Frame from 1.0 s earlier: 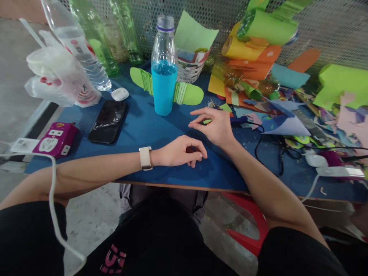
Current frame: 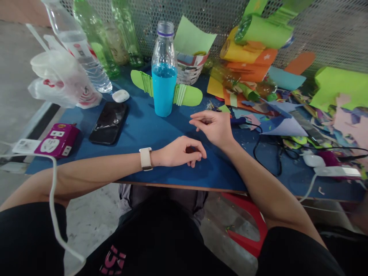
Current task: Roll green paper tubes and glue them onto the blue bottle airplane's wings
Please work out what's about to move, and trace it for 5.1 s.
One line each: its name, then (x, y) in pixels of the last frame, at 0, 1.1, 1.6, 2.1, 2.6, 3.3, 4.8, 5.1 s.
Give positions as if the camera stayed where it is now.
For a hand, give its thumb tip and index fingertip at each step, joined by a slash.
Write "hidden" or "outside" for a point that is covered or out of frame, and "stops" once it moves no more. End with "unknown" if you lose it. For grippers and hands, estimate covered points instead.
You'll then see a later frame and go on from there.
blue bottle airplane with green wings: (164, 81) (164, 81) (164, 81) (164, 81) (164, 81) (164, 81) (178, 76) (178, 75)
left hand: (201, 157)/(204, 160) (202, 157)/(204, 159) (205, 157)/(204, 158) (202, 157)/(203, 159) (201, 158)/(203, 160) (154, 87)/(160, 89) (158, 101)/(147, 102) (159, 102)/(145, 103)
right hand: (188, 120)/(189, 118) (212, 104)/(219, 99) (211, 108)/(212, 109) unknown

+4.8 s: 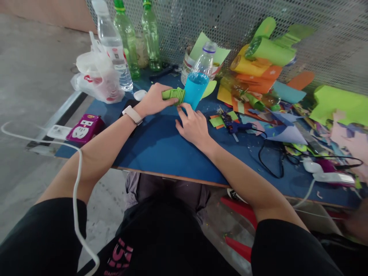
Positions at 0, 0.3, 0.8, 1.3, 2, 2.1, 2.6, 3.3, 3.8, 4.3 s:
left hand: (176, 102)/(166, 102) (177, 103)/(165, 103) (176, 102)/(165, 102) (177, 102)/(165, 101) (177, 101)/(169, 102) (177, 101)/(168, 102) (178, 101)/(167, 102) (173, 104)/(166, 102) (172, 106)/(167, 103) (168, 92)/(165, 89)
right hand: (179, 119)/(177, 107) (179, 119)/(177, 107) (180, 120)/(177, 108) (180, 120)/(177, 109) (181, 121)/(179, 110) (181, 121)/(179, 110) (181, 121)/(178, 110) (179, 122)/(175, 111) (176, 121)/(171, 114) (182, 117)/(175, 120)

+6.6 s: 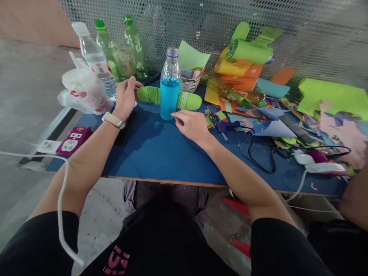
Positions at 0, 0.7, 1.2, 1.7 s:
left hand: (131, 77)/(141, 89) (165, 106)/(164, 107) (164, 105)/(164, 108) (159, 110)/(159, 112)
right hand: (178, 117)/(170, 116) (177, 114)/(177, 88) (164, 126)/(174, 94) (161, 131)/(167, 98)

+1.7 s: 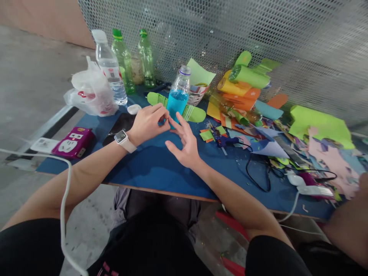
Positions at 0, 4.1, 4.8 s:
large pale green paper sheet: (200, 74) (216, 38) (207, 156)
red and yellow scissors: hidden (263, 15) (269, 118)
left hand: (165, 119)/(165, 121) (182, 144)/(186, 143) (186, 131)/(190, 131)
right hand: (167, 141)/(175, 109) (240, 6)/(257, 14) (232, 122)/(244, 123)

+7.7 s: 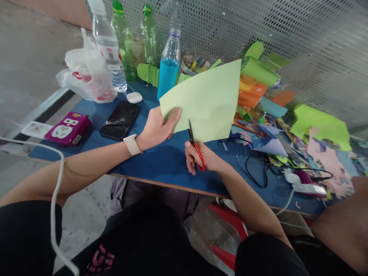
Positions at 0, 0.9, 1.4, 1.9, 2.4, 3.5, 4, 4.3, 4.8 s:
large pale green paper sheet: (207, 102) (203, 105) (197, 103) (191, 110) (192, 115) (195, 111) (193, 111) (192, 114) (189, 111)
red and yellow scissors: (193, 142) (195, 141) (194, 140) (196, 139) (197, 138) (198, 140) (200, 138) stops
left hand: (183, 106)/(174, 125) (189, 113)/(178, 128) (190, 113)/(178, 129) (194, 120)/(180, 133) (191, 125)/(179, 137) (198, 132)/(181, 140) (194, 131)/(180, 140) (192, 133)/(182, 140) (191, 135)/(185, 141)
right hand: (182, 143)/(193, 162) (186, 138)/(195, 160) (185, 138)/(196, 162) (189, 137)/(196, 161) (189, 137)/(196, 161) (188, 138)/(199, 163) (194, 135)/(200, 163) (194, 134)/(200, 165) (197, 134)/(200, 162)

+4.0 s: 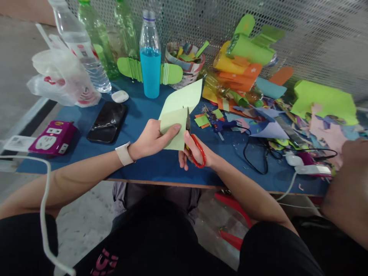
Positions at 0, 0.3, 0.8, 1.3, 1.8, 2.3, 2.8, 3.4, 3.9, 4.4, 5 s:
large pale green paper sheet: (181, 103) (180, 107) (177, 104) (131, 108) (129, 107) (147, 117) (154, 95) (195, 73) (191, 62) (188, 52) (188, 52)
small pale green paper rectangle: hidden hidden (175, 134) (169, 121) (174, 128) (171, 128) (171, 128) (171, 128) (173, 123) (173, 121) (174, 111)
red and yellow scissors: (189, 132) (190, 132) (191, 130) (201, 125) (203, 126) (199, 123) (205, 114) (242, 45) (232, 29) (222, 14) (202, 107)
left hand: (182, 125)/(170, 137) (181, 127)/(172, 136) (180, 130)/(176, 137) (177, 117)/(161, 131) (167, 107)/(159, 123) (149, 111)/(146, 98) (141, 86)/(142, 90) (163, 114)/(162, 102) (174, 136)/(179, 120) (172, 132)/(180, 120) (171, 115)/(176, 109)
right hand: (181, 130)/(193, 157) (180, 129)/(193, 160) (184, 128)/(193, 157) (185, 124)/(186, 145) (175, 130)/(184, 135) (186, 118)/(186, 133) (184, 110)/(187, 104) (215, 59)/(221, 62) unknown

